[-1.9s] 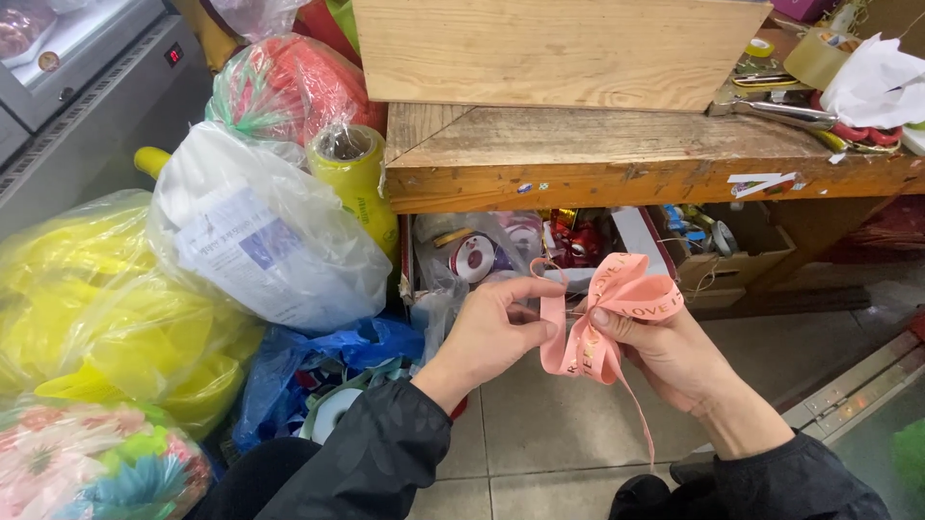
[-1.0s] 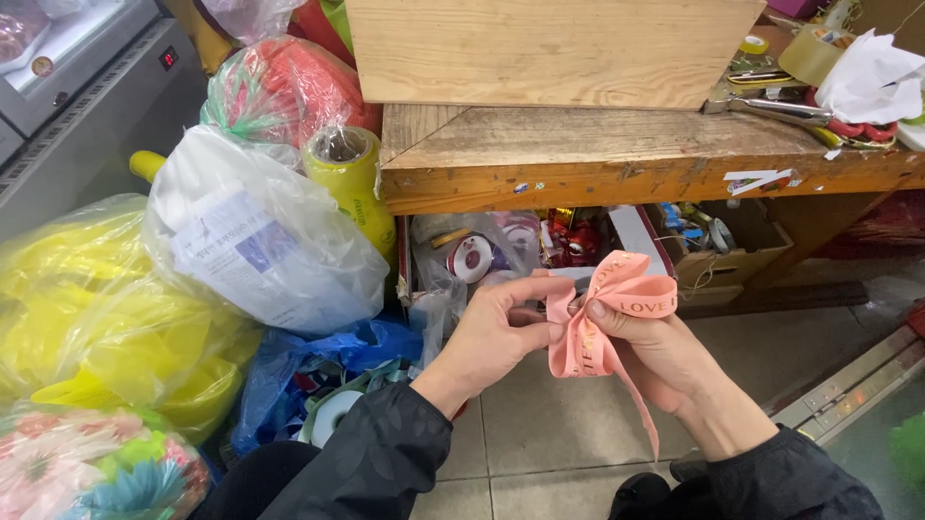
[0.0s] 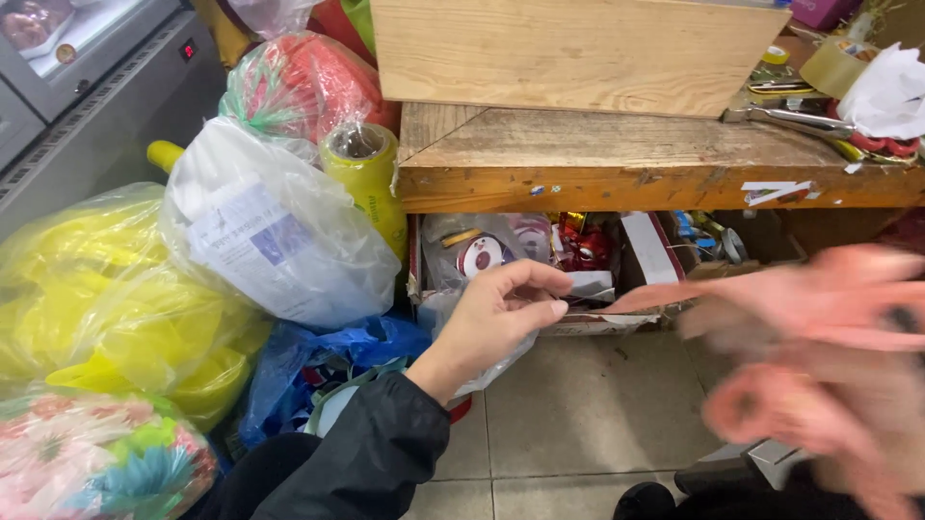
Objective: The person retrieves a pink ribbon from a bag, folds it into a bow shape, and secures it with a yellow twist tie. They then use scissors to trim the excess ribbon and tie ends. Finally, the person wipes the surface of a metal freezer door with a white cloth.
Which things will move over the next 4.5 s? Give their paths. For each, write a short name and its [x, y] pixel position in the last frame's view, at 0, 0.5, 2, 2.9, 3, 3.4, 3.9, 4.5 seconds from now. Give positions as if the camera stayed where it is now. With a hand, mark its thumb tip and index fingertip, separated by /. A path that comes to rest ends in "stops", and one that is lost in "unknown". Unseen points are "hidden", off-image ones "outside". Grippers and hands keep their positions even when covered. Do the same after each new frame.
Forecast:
pink ribbon bow: [809, 347] hidden [632, 302] [616, 301] [616, 301] [607, 301] [614, 309] [707, 275]
left hand: [559, 304]/[567, 285] [549, 270]/[560, 258] [562, 290]/[583, 271] [581, 311]/[585, 276] [583, 312]/[585, 276] [578, 305]/[588, 267] [570, 324]/[601, 284] [576, 355]/[583, 286]

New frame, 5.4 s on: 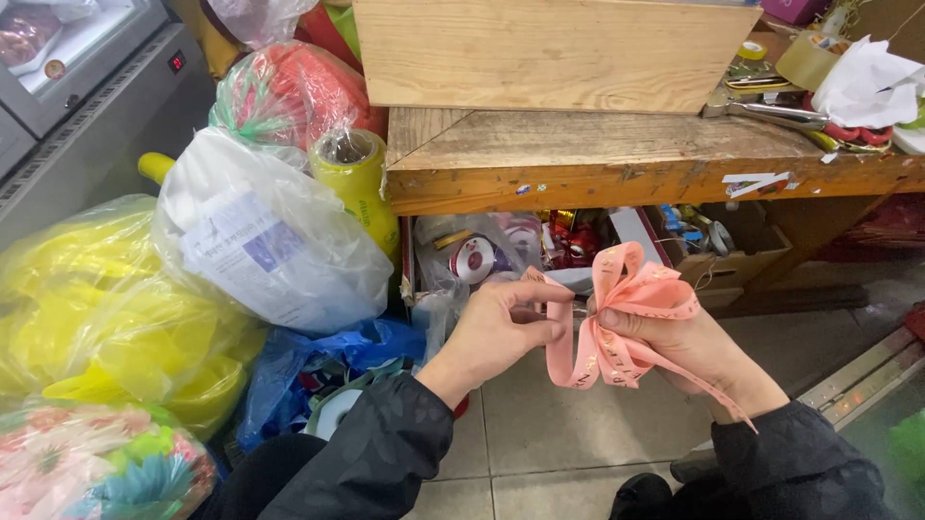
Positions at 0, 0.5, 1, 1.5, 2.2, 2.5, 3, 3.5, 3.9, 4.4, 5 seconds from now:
pink ribbon bow: [610, 312] [609, 313] [607, 310] [599, 307] [594, 322] [593, 307] [576, 311] [525, 286] [470, 328] [514, 284] [478, 234]
left hand: [556, 326]/[568, 290] [554, 328]/[571, 288] [556, 321]/[573, 280] [565, 318]/[581, 275] [565, 327]/[581, 285] [565, 311]/[563, 292] [579, 314]/[563, 304] [536, 288]/[529, 272] [478, 327]/[471, 320] [517, 287]/[511, 282] [479, 230]/[477, 230]
right hand: [596, 316]/[594, 309] [572, 307]/[576, 310] [580, 304]/[581, 302] [568, 301]/[562, 280] [553, 318]/[553, 295] [559, 301]/[558, 282] [561, 295]/[563, 298] [615, 258]/[610, 251] [688, 256]/[691, 249] [604, 304]/[599, 300] [554, 253]/[545, 251]

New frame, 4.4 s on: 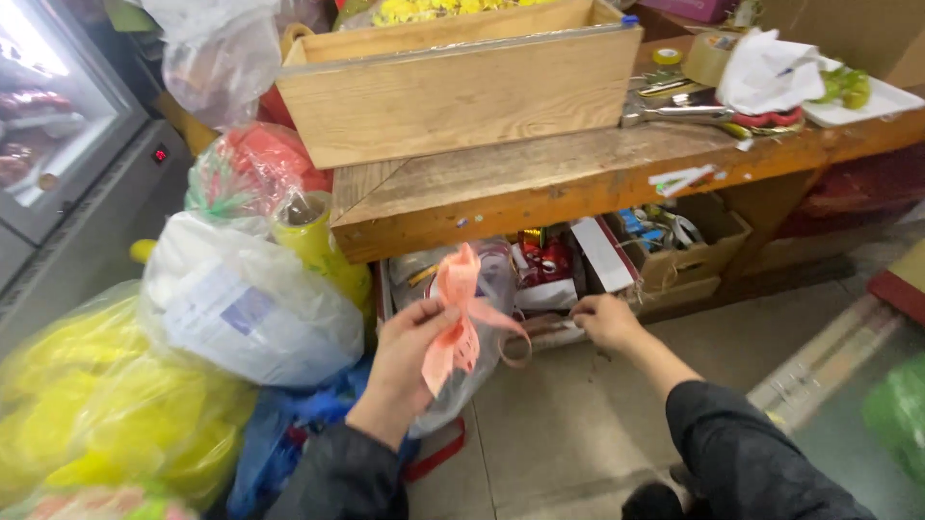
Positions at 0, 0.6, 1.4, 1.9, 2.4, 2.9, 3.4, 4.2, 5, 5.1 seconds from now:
pink ribbon bow: [458, 311] [430, 269] [502, 317] [498, 304] [504, 296] [479, 285] [436, 274] [442, 282] [454, 299] [439, 300]
yellow-gold twist tie: hidden hidden [540, 279] [529, 287] [545, 270] [524, 249] [489, 235] [472, 270] hidden hidden
red-handled scissors: [763, 118] [763, 118] [763, 118] [763, 118] [763, 118] [899, 114] [706, 223] [555, 306] [494, 156] [494, 156]
white cloth: [769, 74] [769, 74] [769, 74] [769, 74] [788, 60] [787, 95] [744, 118] [757, 114] stops
left hand: [460, 313]/[457, 310] [430, 266]/[429, 265] [506, 317]/[523, 311] [492, 316]/[505, 304] [493, 310]/[505, 303] [478, 286]/[481, 285] [438, 271]/[443, 266] [447, 281]/[453, 275] [458, 343]/[474, 312] [474, 326]/[489, 307]
right hand: [575, 314]/[571, 311] [526, 272]/[519, 271] [564, 252]/[560, 243] [777, 110]/[773, 117] [774, 105]/[793, 67] outside/[907, 105] [673, 264]/[670, 204] [550, 280]/[552, 323] [489, 291]/[486, 281] [497, 294]/[498, 287]

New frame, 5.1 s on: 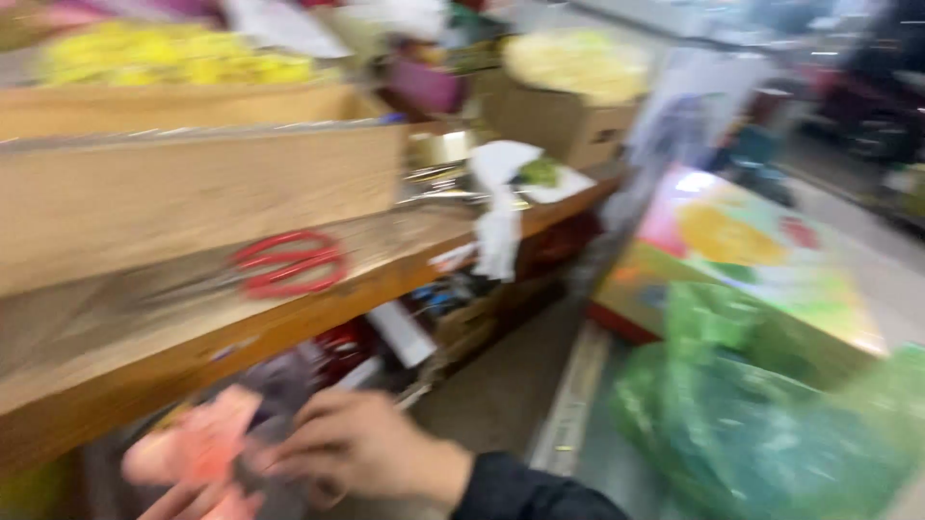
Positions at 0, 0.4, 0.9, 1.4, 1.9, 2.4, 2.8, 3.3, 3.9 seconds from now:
pink ribbon bow: [199, 451] [205, 415] [251, 477] [262, 458] [251, 454] [276, 481] [266, 471] [251, 454] [255, 461]
yellow-gold twist tie: hidden hidden [323, 419] [294, 440] [272, 448] [270, 471] [279, 447] [287, 431] [287, 438]
left hand: [260, 465]/[277, 435] [263, 414]/[270, 388] [249, 468]/[257, 461] [255, 458]/[258, 443] [256, 449]/[253, 447] [274, 461]/[267, 455] [268, 448]/[267, 440] [241, 443]/[247, 428] [251, 447]/[257, 433]
right hand: [287, 462]/[287, 448] [349, 386]/[353, 385] [337, 415]/[350, 432] [315, 435]/[333, 445] [286, 459]/[272, 443] [268, 466]/[247, 473] [289, 440]/[268, 439] [287, 449]/[275, 406] [290, 461]/[254, 474]

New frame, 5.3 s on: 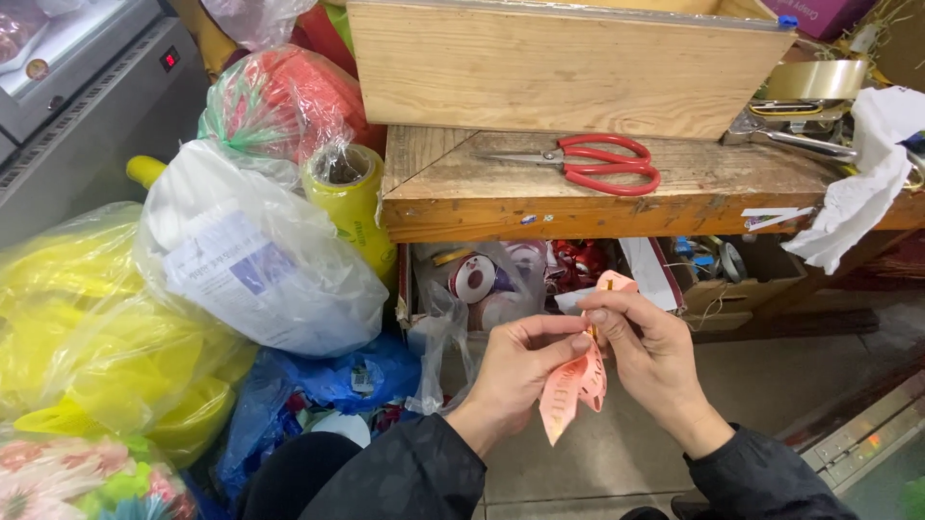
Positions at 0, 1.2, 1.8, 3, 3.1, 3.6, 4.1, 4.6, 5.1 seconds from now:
pink ribbon bow: [587, 354] [575, 339] [575, 337] [567, 342] [555, 334] [521, 297] [537, 299] [583, 313] [585, 313]
yellow-gold twist tie: [597, 318] [574, 323] [589, 340] [567, 332] [565, 343] [542, 284] [537, 291] hidden hidden
left hand: [586, 338]/[586, 325] [574, 334]/[569, 331] [572, 331]/[570, 332] [552, 338]/[554, 331] [542, 330]/[545, 325] [507, 292]/[509, 288] [538, 301]/[530, 284] [564, 341]/[579, 331] [565, 313]/[560, 310]
right hand: [596, 314]/[580, 308] [584, 331]/[578, 317] [593, 334]/[583, 313] [579, 336]/[578, 332] [589, 321]/[586, 316] [548, 186]/[550, 183] [553, 330]/[559, 279] [594, 306]/[590, 308] [589, 306]/[587, 310]

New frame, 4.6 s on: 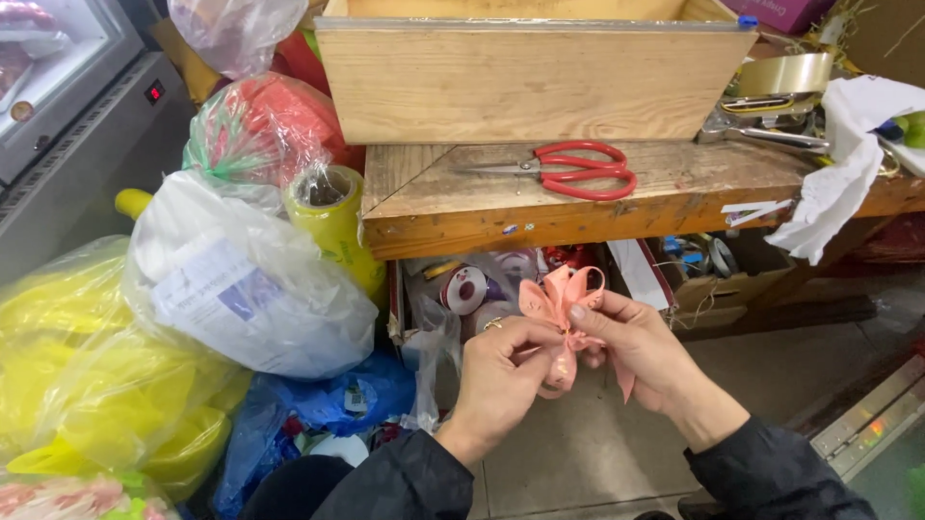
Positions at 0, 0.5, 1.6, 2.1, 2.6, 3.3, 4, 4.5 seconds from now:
pink ribbon bow: [564, 321] [566, 320] [623, 307] [592, 326] [507, 338] [497, 297] [501, 301] [506, 300]
yellow-gold twist tie: hidden hidden hidden hidden [533, 319] [504, 246] stops
red-handled scissors: [558, 170] [558, 170] [558, 170] [558, 170] [551, 169] [605, 382] [576, 398] [582, 403]
left hand: [546, 350]/[559, 339] [545, 322]/[541, 319] [549, 349]/[557, 349] [555, 362]/[545, 351] [522, 336]/[522, 316] [509, 329]/[509, 265] [517, 338]/[518, 267] [516, 334]/[519, 265]
right hand: [574, 313]/[572, 314] [569, 313]/[568, 317] [653, 281]/[638, 289] [644, 262]/[621, 279] [582, 177]/[577, 149] [627, 407]/[598, 385] [599, 414]/[568, 420] [595, 411]/[582, 429]

